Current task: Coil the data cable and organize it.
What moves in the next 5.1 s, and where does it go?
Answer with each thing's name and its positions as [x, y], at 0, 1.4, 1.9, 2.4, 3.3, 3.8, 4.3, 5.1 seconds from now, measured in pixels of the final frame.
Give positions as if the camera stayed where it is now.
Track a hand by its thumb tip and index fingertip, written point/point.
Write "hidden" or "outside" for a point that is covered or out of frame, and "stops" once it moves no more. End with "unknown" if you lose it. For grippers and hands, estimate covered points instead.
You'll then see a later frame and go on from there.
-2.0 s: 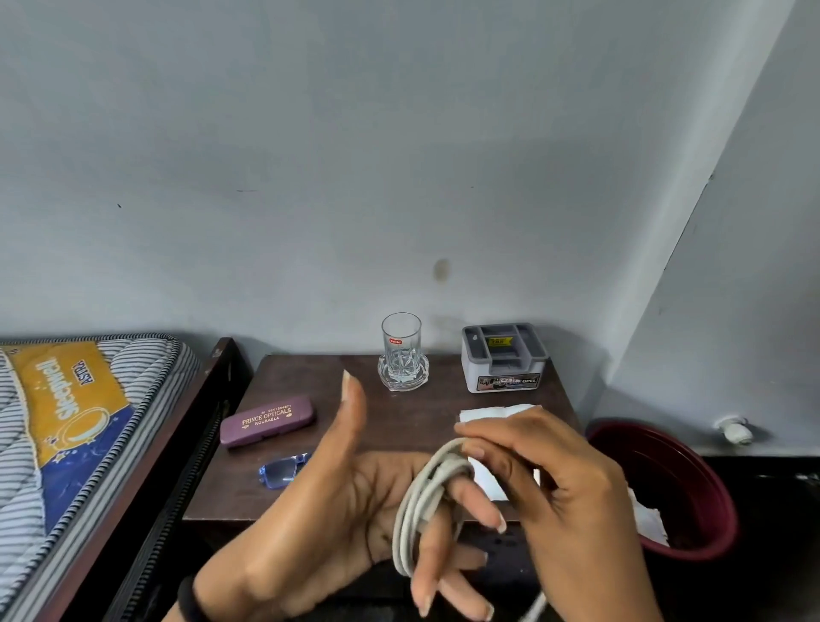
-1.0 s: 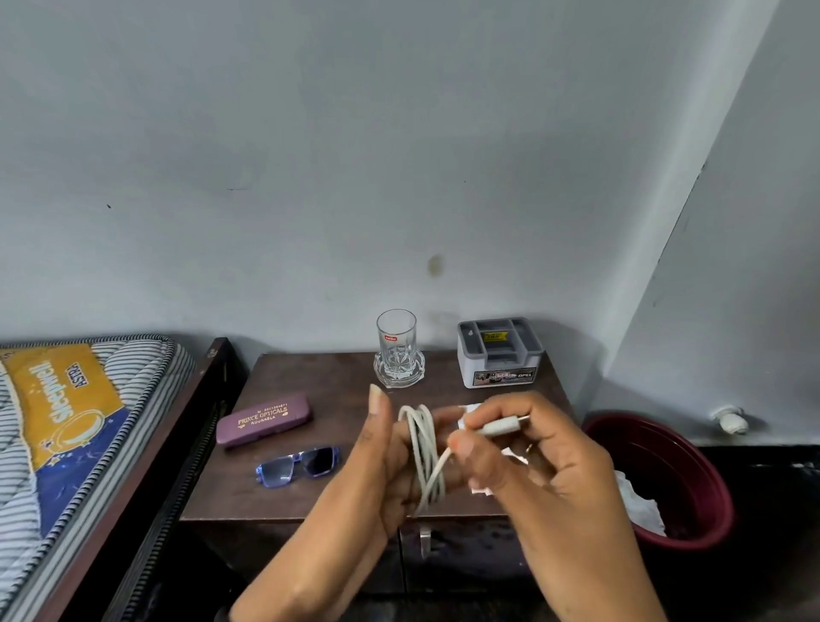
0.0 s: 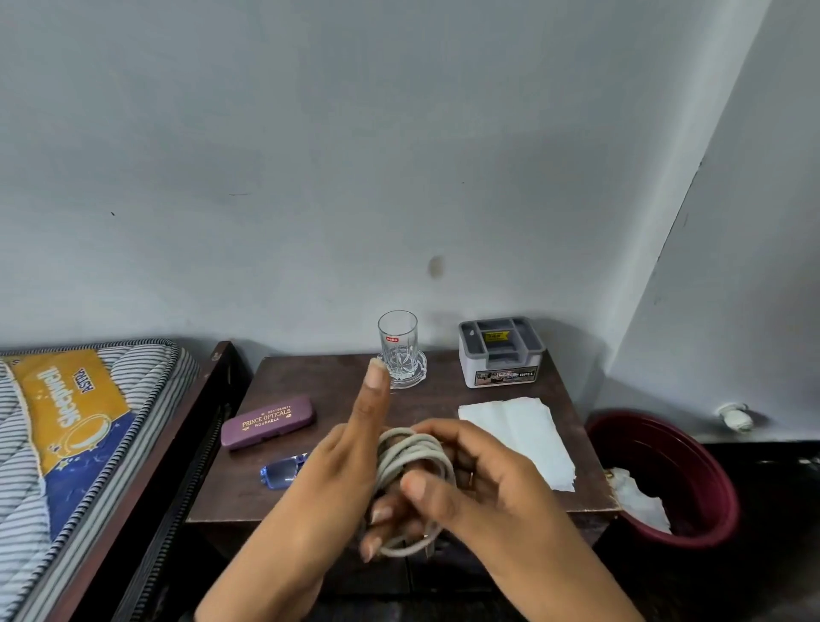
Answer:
white data cable: [413, 485] [422, 460] [427, 475] [447, 507] [438, 496] [447, 482] [415, 432] [425, 478]
left hand: [380, 364]/[408, 511] [401, 392]/[419, 422] [414, 456]/[442, 455] [418, 535]/[441, 468] [386, 479]/[399, 444] unknown
right hand: [399, 491]/[394, 441] [453, 430]/[419, 425] [446, 439]/[437, 426] [453, 458]/[440, 446] [454, 444]/[442, 443] [486, 414]/[473, 410] [448, 413]/[445, 420] [456, 416]/[473, 378]

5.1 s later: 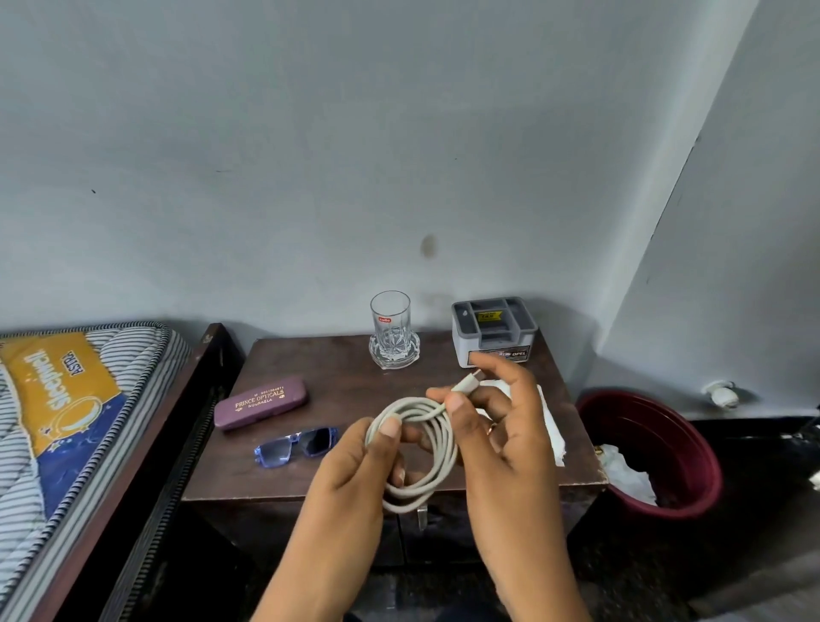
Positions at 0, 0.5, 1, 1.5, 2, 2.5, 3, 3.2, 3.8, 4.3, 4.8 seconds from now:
white data cable: [414, 451] [398, 436] [424, 437] [425, 470] [421, 440] [402, 415] [408, 417] [410, 412] [403, 413] [416, 422] [401, 421]
left hand: [391, 414]/[431, 429] [373, 410]/[412, 406] [393, 423]/[427, 413] [370, 472]/[381, 470] [417, 500]/[426, 430] [378, 422]/[387, 387] [382, 421]/[394, 389] [353, 417]/[395, 394] [362, 421]/[402, 393] [387, 427]/[408, 391] [367, 416]/[392, 391]
right hand: [446, 391]/[462, 352] [424, 394]/[431, 404] [440, 400]/[425, 389] [430, 427]/[415, 407] [430, 393]/[428, 380] [482, 400]/[420, 359] [421, 429]/[427, 368] [425, 413]/[427, 362] [406, 427]/[424, 409] [416, 427]/[413, 405] [404, 418]/[420, 379]

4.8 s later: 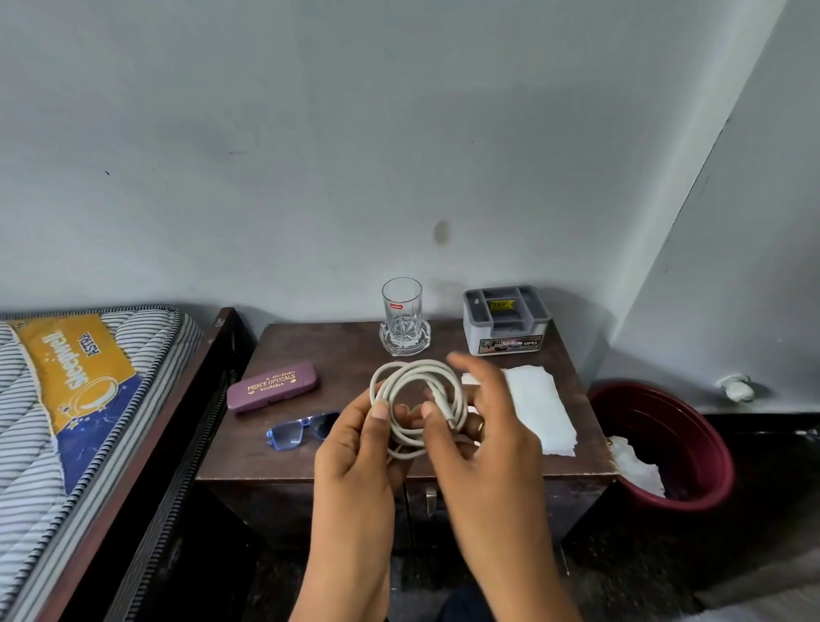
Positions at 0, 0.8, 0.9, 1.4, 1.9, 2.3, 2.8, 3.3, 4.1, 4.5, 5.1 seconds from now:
white data cable: [418, 405] [410, 425] [410, 426] [412, 442] [392, 464] [390, 454] [399, 473] [433, 495] [400, 497] [397, 476] [396, 471]
left hand: [383, 399]/[408, 376] [428, 403]/[443, 399] [420, 401]/[430, 400] [416, 415]/[433, 427] [387, 439]/[406, 429] [379, 441]/[399, 415] [389, 438]/[394, 440] [417, 428]/[438, 467] [387, 446]/[401, 450] [397, 438]/[389, 407] [391, 431]/[415, 446]
right hand: [420, 402]/[438, 364] [438, 402]/[436, 388] [442, 397]/[437, 386] [484, 382]/[474, 380] [436, 400]/[446, 401] [408, 425]/[392, 414] [413, 430]/[390, 426] [452, 395]/[455, 377] [438, 453]/[450, 438] [404, 460]/[404, 448] [405, 448]/[413, 443]

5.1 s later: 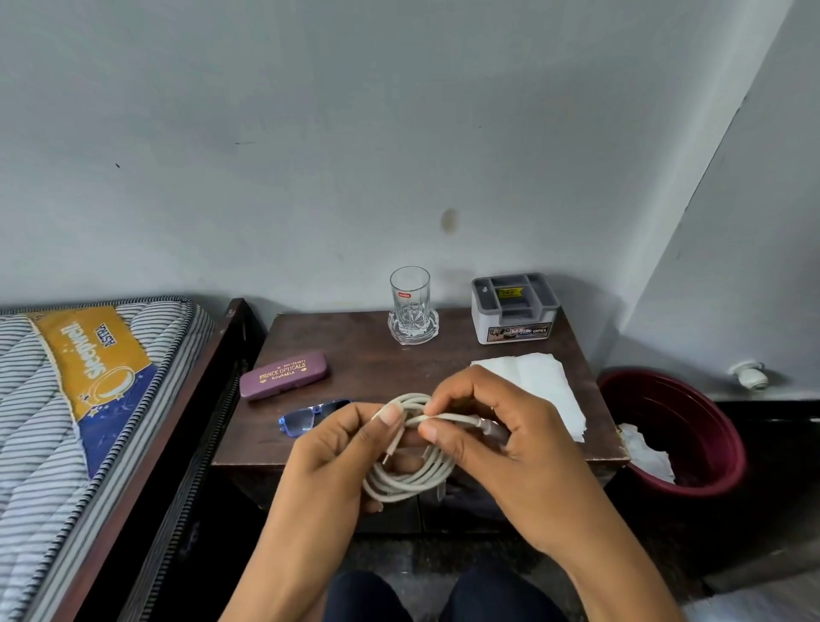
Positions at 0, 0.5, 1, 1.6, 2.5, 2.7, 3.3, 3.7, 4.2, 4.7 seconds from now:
white data cable: [407, 451] [412, 453] [406, 457] [409, 446] [401, 442] [394, 434] [397, 417] [397, 412] [399, 420] [414, 432]
left hand: [402, 413]/[426, 428] [390, 406]/[428, 437] [411, 451]/[424, 435] [399, 434]/[391, 383] [403, 416]/[425, 405] [385, 401]/[413, 398] [389, 394]/[412, 395] [384, 386]/[411, 380] [388, 397]/[408, 385] [412, 407]/[438, 399]
right hand: [416, 429]/[424, 423] [422, 434]/[432, 426] [418, 441]/[425, 438] [418, 424]/[420, 413] [414, 383]/[415, 381] [405, 411]/[415, 392] [434, 377]/[443, 378] [445, 375]/[457, 375] [432, 380]/[424, 383] [440, 374]/[438, 368]

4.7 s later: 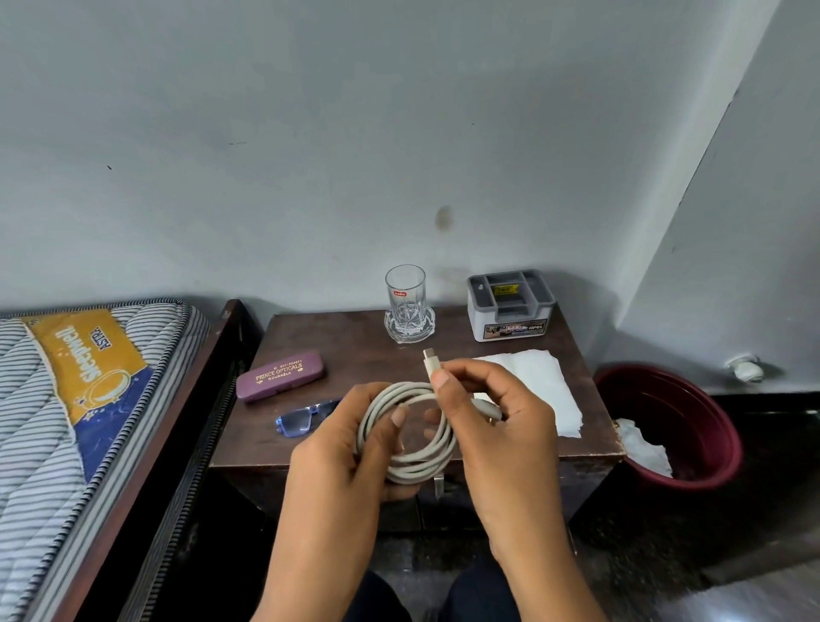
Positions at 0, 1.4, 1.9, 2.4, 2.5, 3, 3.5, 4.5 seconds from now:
white data cable: [407, 431] [419, 454] [390, 452] [386, 439] [386, 440] [382, 438] [397, 437] [403, 454]
left hand: [405, 407]/[431, 398] [424, 418]/[418, 421] [382, 413]/[394, 408] [373, 409]/[374, 386] [371, 409]/[384, 388] [377, 396]/[398, 378] [404, 416]/[408, 378] [383, 405]/[425, 434]
right hand: [433, 373]/[431, 367] [425, 429]/[422, 424] [415, 429]/[411, 417] [412, 420]/[406, 394] [412, 418]/[404, 391] [425, 406]/[407, 381] [425, 397]/[431, 371] [428, 424]/[419, 415]

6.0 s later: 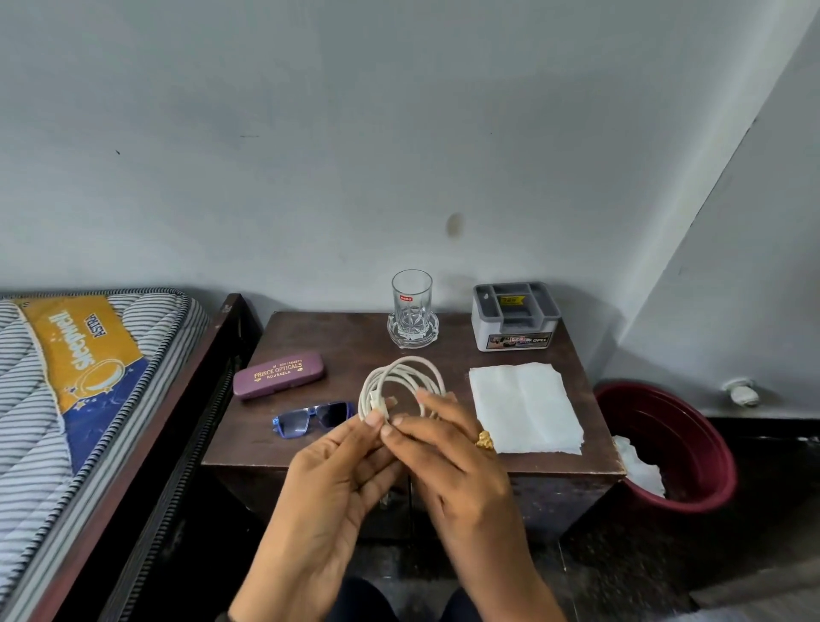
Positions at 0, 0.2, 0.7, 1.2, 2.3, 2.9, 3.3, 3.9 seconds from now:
white data cable: [401, 391] [401, 405] [398, 398] [372, 387] [405, 434] [383, 415] [411, 424] [410, 414]
left hand: [383, 421]/[408, 413] [385, 411]/[400, 402] [384, 408]/[397, 402] [353, 388]/[362, 380] [409, 437]/[424, 418] [381, 412]/[398, 404] [407, 419]/[425, 412] [404, 410]/[421, 401]
right hand: [398, 441]/[379, 427] [427, 409]/[442, 373] [424, 429]/[432, 408] [400, 444]/[408, 434] [431, 418]/[427, 409] [411, 443]/[419, 428] [447, 413]/[447, 422] [408, 428]/[425, 415]

